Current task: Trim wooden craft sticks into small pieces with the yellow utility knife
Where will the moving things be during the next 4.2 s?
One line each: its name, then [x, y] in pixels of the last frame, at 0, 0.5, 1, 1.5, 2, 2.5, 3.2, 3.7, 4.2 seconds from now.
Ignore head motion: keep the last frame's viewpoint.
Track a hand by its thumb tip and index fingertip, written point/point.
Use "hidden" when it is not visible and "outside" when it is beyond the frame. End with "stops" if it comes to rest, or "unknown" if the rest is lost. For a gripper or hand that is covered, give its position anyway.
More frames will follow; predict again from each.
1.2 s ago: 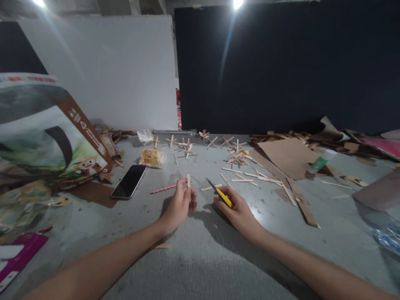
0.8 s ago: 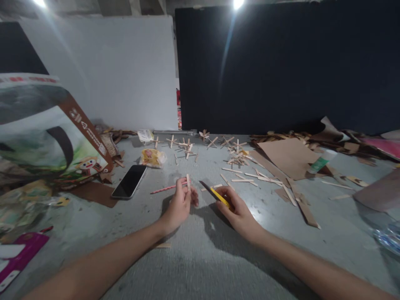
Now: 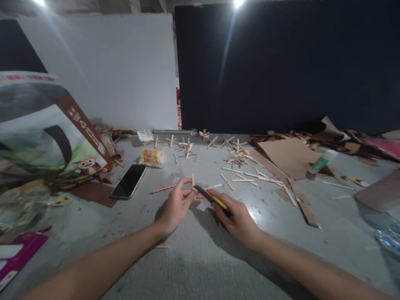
left hand: [199, 188]/[193, 184] [199, 188]/[193, 181] [201, 192]/[195, 181] [200, 189]/[195, 182] [197, 184]/[194, 187] [197, 185]/[196, 188] [199, 187]/[195, 190] stops

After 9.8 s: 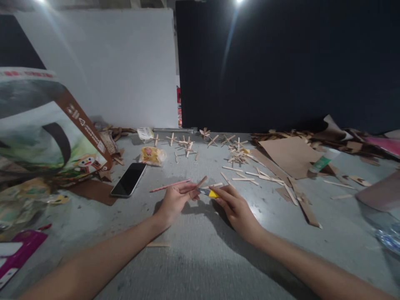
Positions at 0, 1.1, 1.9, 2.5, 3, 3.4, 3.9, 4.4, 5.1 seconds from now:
left hand: [202, 191]/[198, 188] [202, 192]/[196, 193] [204, 195]/[195, 199] [201, 193]/[195, 191] [204, 194]/[196, 196] [200, 191]/[198, 189] [203, 193]/[197, 196] [201, 192]/[196, 192] [202, 191]/[196, 191]

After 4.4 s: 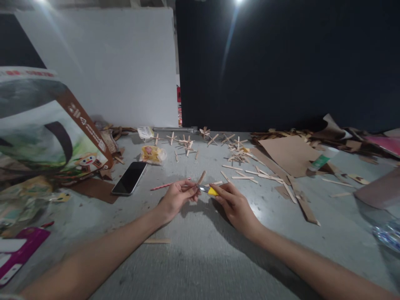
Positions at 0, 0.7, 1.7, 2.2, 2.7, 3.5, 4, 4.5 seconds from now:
wooden craft stick: [199, 182] [200, 182] [198, 181] [195, 180] [196, 179] [196, 179] [195, 179] [187, 176]
left hand: [201, 189]/[196, 190] [201, 189]/[196, 189] [200, 186]/[196, 186] [198, 184]/[196, 182] [198, 184]/[196, 183] [198, 184]/[196, 183] [196, 183]/[195, 182] [190, 179]/[190, 180]

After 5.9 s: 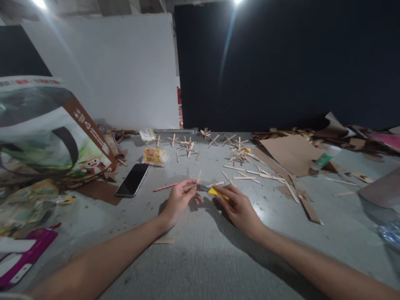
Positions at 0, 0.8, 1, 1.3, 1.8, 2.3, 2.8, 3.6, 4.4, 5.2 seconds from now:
yellow utility knife: [215, 193] [219, 188] [220, 192] [218, 195] [218, 197] stops
left hand: [201, 187]/[198, 183] [201, 185]/[193, 185] [201, 185]/[192, 186] [202, 186]/[193, 186] [203, 187]/[193, 187] [202, 190]/[197, 181] stops
right hand: [218, 195]/[210, 189] [220, 192]/[213, 187] [218, 196]/[213, 187] [216, 199]/[209, 190] [216, 200]/[208, 191] stops

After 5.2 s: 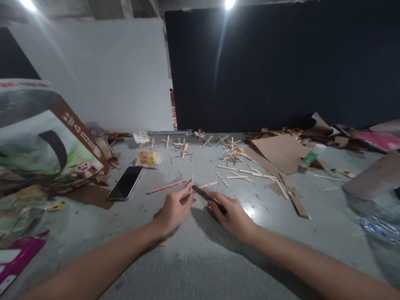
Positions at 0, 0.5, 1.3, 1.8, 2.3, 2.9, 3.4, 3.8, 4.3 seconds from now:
yellow utility knife: [211, 199] [211, 199] [212, 198] [210, 198] [210, 199] [211, 198] [207, 201] [208, 211] [209, 204]
wooden craft stick: [192, 184] [192, 184] [183, 181] [190, 183] [189, 183] [190, 183] [188, 181] [189, 183] [192, 186]
left hand: [194, 195]/[195, 181] [195, 195]/[195, 181] [189, 186]/[187, 174] [194, 190]/[192, 176] [193, 191]/[192, 177] [193, 191]/[193, 178] [194, 190]/[191, 177] [195, 192]/[191, 178] [194, 195]/[193, 178]
right hand: [211, 203]/[201, 195] [211, 203]/[202, 196] [213, 203]/[202, 187] [210, 202]/[200, 189] [211, 202]/[200, 189] [210, 201]/[200, 191] [205, 201]/[198, 192] [203, 204]/[196, 208] [206, 208]/[199, 193]

